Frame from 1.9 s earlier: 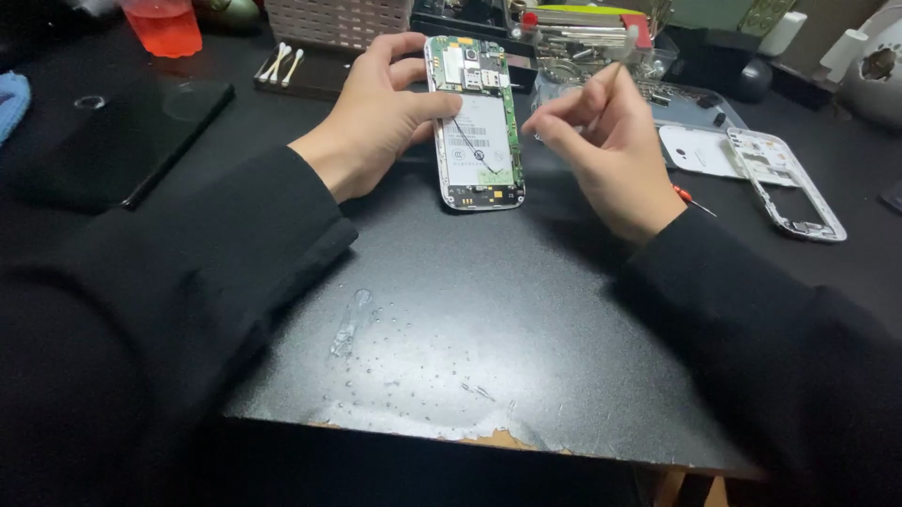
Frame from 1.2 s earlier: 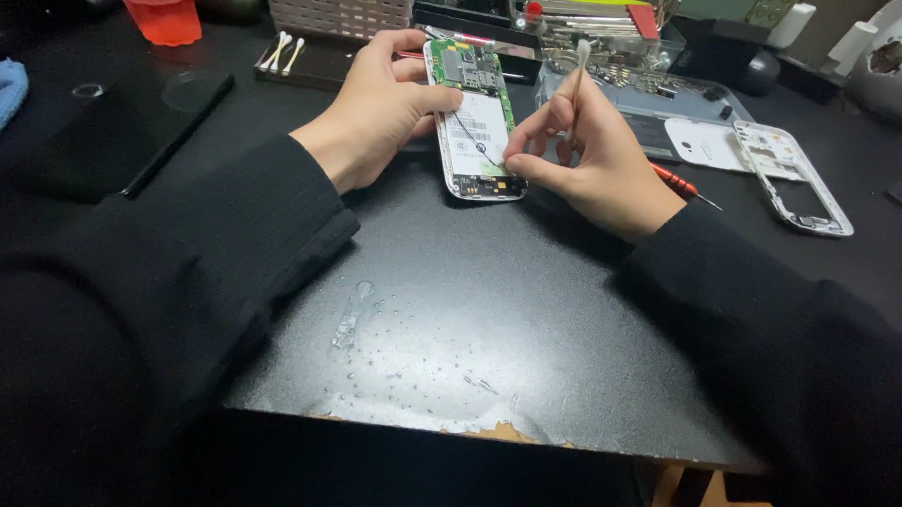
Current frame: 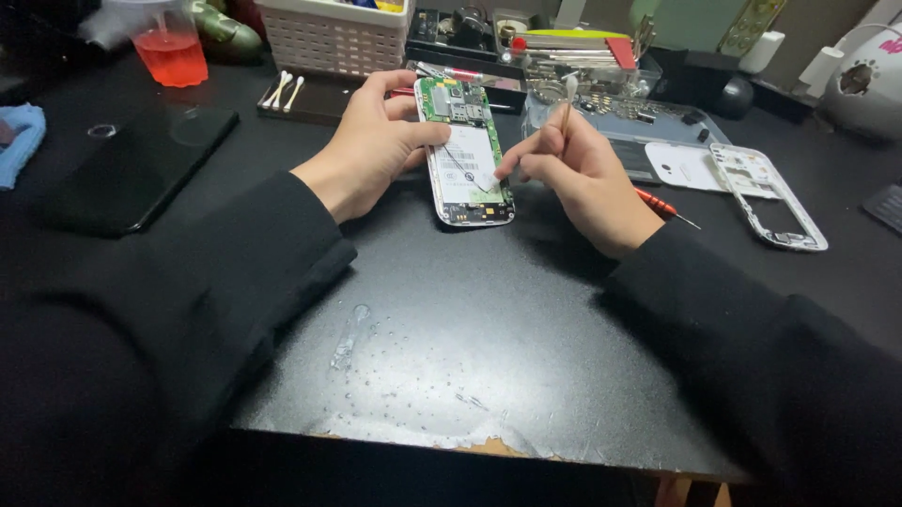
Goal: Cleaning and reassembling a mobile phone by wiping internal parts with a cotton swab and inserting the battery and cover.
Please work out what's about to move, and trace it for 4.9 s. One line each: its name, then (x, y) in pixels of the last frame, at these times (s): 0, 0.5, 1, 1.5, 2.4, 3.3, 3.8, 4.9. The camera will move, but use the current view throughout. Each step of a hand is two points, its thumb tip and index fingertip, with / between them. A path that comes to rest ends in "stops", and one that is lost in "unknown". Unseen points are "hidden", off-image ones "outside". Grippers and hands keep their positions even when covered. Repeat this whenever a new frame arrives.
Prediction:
opened phone body with green circuit board: (464, 152) (465, 152) (464, 152) (465, 151) (472, 153) (467, 147) (433, 192) (466, 209)
cotton swab: (567, 120) (571, 111) (524, 151) (522, 149) (515, 162) (524, 183) (529, 195) (529, 195)
left hand: (446, 133)/(424, 83) (447, 136)/(423, 82) (449, 137)/(425, 83) (452, 136)/(431, 83) (457, 139)/(440, 85) (441, 106)/(429, 72) (412, 135)/(413, 120) (440, 166)/(438, 147)
right hand: (523, 161)/(554, 151) (534, 141)/(552, 149) (527, 147)/(521, 149) (528, 145)/(529, 152) (524, 169)/(519, 162) (504, 177)/(510, 182) (624, 82)/(608, 113) (599, 166)/(643, 178)

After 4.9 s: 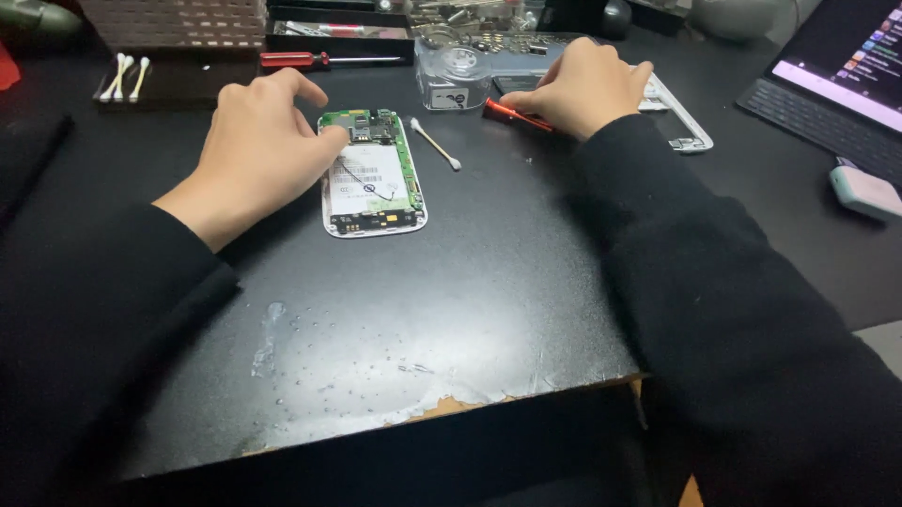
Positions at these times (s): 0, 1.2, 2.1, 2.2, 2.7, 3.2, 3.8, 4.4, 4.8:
cotton swab: (435, 144) (435, 144) (426, 122) (416, 79) (348, 24) (365, 26) (367, 25) (361, 31) (366, 13)
flat black phone battery: hidden (244, 41) (245, 46) (245, 31) (279, 45) (284, 27) (288, 30) (283, 48) (269, 43)
left hand: (331, 129)/(325, 109) (283, 17)/(310, 34) (310, 31)/(320, 45) (319, 31)/(327, 54) (360, 51)/(363, 16) (352, 40)/(368, 19) (351, 37)/(365, 39) (306, 3)/(330, 64) (303, 3)/(310, 72)
right hand: (499, 102)/(544, 107) (423, 121)/(429, 75) (431, 114)/(450, 115) (425, 81)/(441, 84) (371, 39)/(385, 56) (378, 38)/(375, 35) (384, 40)/(381, 40) (370, 35)/(377, 42) (388, 18)/(388, 20)

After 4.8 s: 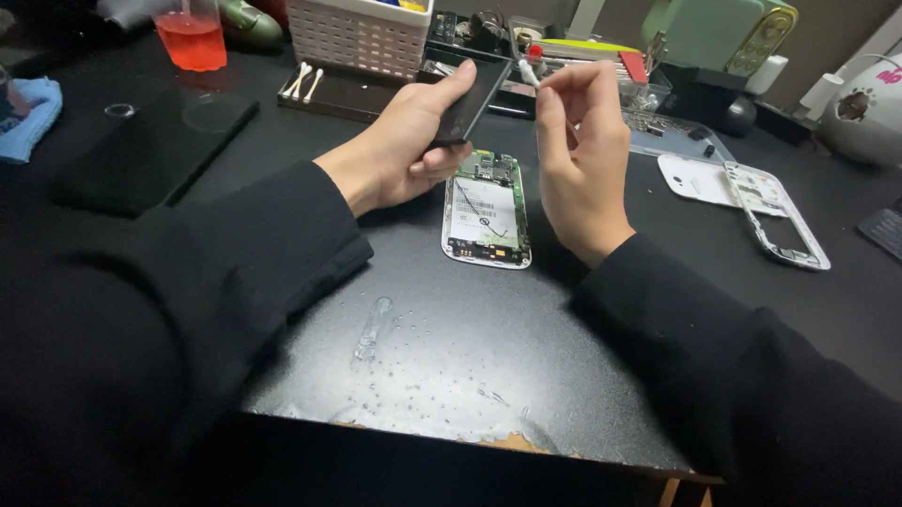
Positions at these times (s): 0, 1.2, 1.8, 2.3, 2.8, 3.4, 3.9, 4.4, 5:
cotton swab: (537, 86) (504, 114) (448, 146) (496, 110) (574, 144) (586, 178) hidden hidden (615, 185)
flat black phone battery: (472, 101) (482, 76) (472, 68) (475, 45) (471, 32) (483, 106) (500, 115) (455, 111) (421, 171)
left hand: (475, 62)/(460, 116) (448, 47)/(505, 61) (444, 55)/(505, 65) (451, 42)/(511, 42) (441, 38)/(474, 64) (463, 73)/(465, 74) (499, 110)/(474, 99) (463, 79)/(455, 71) (412, 126)/(399, 114)
right hand: (547, 90)/(546, 91) (525, 130)/(523, 134) (477, 165)/(448, 155) (528, 131)/(496, 122) (589, 151)/(573, 142) (612, 162)/(608, 185) (623, 175)/(615, 195) (629, 176)/(613, 198) (701, 150)/(750, 153)

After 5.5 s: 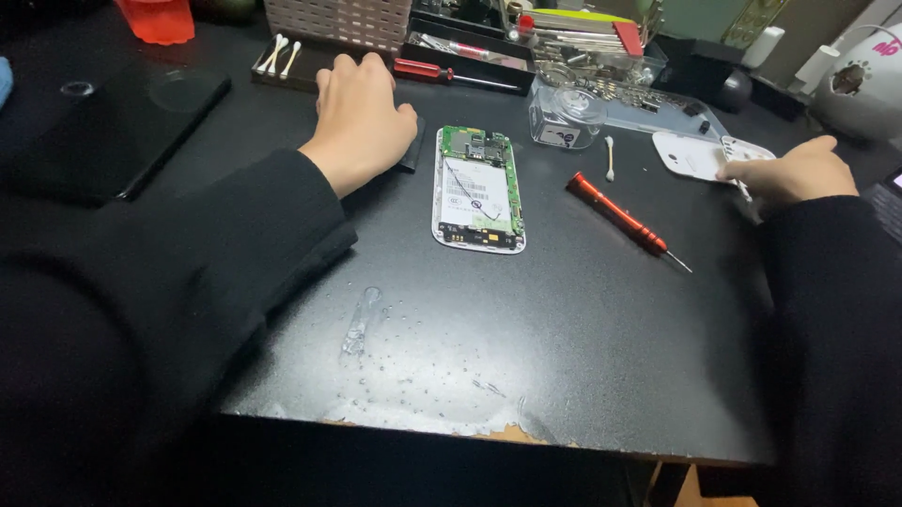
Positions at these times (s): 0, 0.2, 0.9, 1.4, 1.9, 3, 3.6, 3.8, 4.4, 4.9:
white phone midframe: (755, 176) (759, 161) (700, 131) (636, 87) (597, 102) (626, 112) (622, 96) (626, 90) (592, 38) (539, 171)
left hand: (400, 108)/(387, 97) (399, 95)/(385, 80) (586, 208)/(592, 227) (565, 47)/(578, 90) (535, 53)/(555, 91) (566, 57)/(567, 59) (555, 71)/(551, 74) (547, 71)/(547, 74) (517, 30)/(520, 33) (551, 124)/(542, 150)
right hand: (720, 176)/(820, 157) (720, 162)/(822, 143) (649, 128)/(746, 69) (601, 92)/(689, 8) (569, 110)/(624, 58) (589, 106)/(628, 43) (568, 124)/(641, 37) (562, 128)/(649, 27) (648, 83)/(626, 79) (608, 97)/(581, 133)

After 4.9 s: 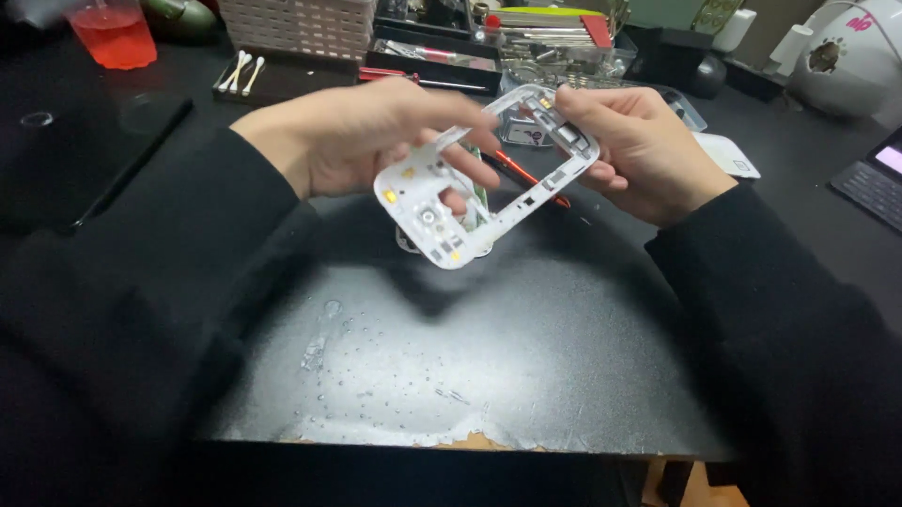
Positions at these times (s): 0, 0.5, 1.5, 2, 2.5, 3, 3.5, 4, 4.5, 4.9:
white phone midframe: (486, 176) (487, 184) (499, 180) (504, 186) (500, 181) (492, 151) (493, 139) (481, 127) stops
small white plastic side button: hidden hidden hidden hidden hidden hidden (644, 69) (535, 172) (529, 183) hidden
left hand: (496, 128)/(498, 154) (506, 161)/(471, 137) (517, 157)/(482, 129) (521, 150)/(474, 135) (516, 144)/(467, 131) (499, 129)/(499, 100) (487, 99)/(499, 83) (464, 99)/(479, 73) stops
right hand: (560, 97)/(537, 134) (535, 124)/(531, 98) (548, 95)/(549, 78) (614, 55)/(568, 68) (732, 120)/(711, 112) (661, 155)/(673, 151) (651, 78)/(650, 83) (550, 165)/(533, 159) (539, 176)/(540, 127) (523, 176)/(528, 126)

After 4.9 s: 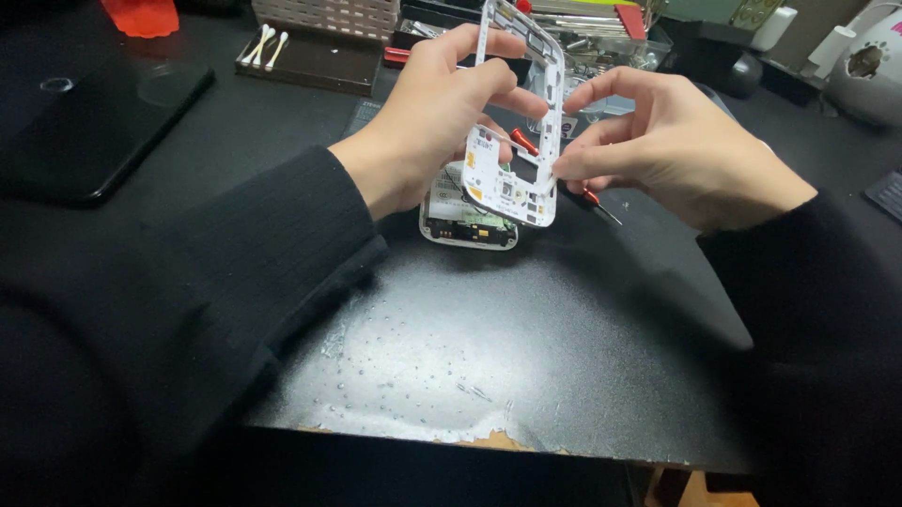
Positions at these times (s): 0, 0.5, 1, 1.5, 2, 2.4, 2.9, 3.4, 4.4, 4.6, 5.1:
white phone midframe: (516, 113) (517, 132) (528, 138) (603, 57) (581, 71) (575, 80) (567, 48) (579, 54) (561, 77) (561, 74) (567, 69)
left hand: (505, 85)/(521, 52) (521, 95)/(538, 69) (535, 94)/(544, 82) (555, 55)/(565, 87) (542, 129)/(547, 128) (541, 125)/(537, 121) (535, 106)/(535, 97) (548, 111)/(542, 105) (540, 123)/(545, 114) (556, 122)/(547, 120) (545, 126)/(538, 118)
right hand: (559, 167)/(566, 114) (556, 183)/(570, 128) (560, 186)/(564, 138) (605, 99)/(639, 62) (567, 126)/(593, 108) (565, 125)/(573, 108) (560, 110)/(546, 90) (560, 115)/(555, 105) (552, 118)/(557, 128) (555, 121)/(557, 128) (547, 131)/(550, 125)

